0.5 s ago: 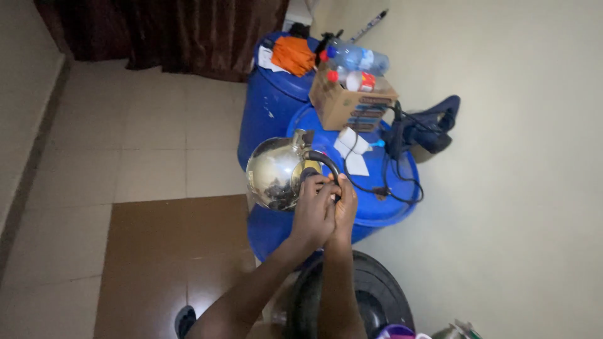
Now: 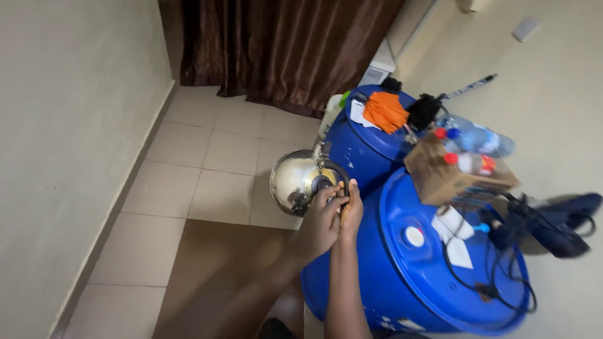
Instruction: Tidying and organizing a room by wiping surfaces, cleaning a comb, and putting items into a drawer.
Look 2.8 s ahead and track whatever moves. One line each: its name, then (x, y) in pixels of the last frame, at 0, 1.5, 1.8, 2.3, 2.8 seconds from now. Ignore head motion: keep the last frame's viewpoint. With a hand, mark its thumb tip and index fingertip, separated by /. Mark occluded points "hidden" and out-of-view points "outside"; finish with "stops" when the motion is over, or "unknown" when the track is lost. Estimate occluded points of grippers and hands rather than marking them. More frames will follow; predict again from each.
shiny metal kettle with black handle: (303, 182) (251, 17) (255, 9) outside outside
left hand: (337, 214)/(345, 199) (268, 9)/(273, 15) (273, 1)/(275, 6) outside outside
right hand: (356, 182)/(343, 186) (271, 8)/(268, 10) (274, 2)/(271, 0) outside outside

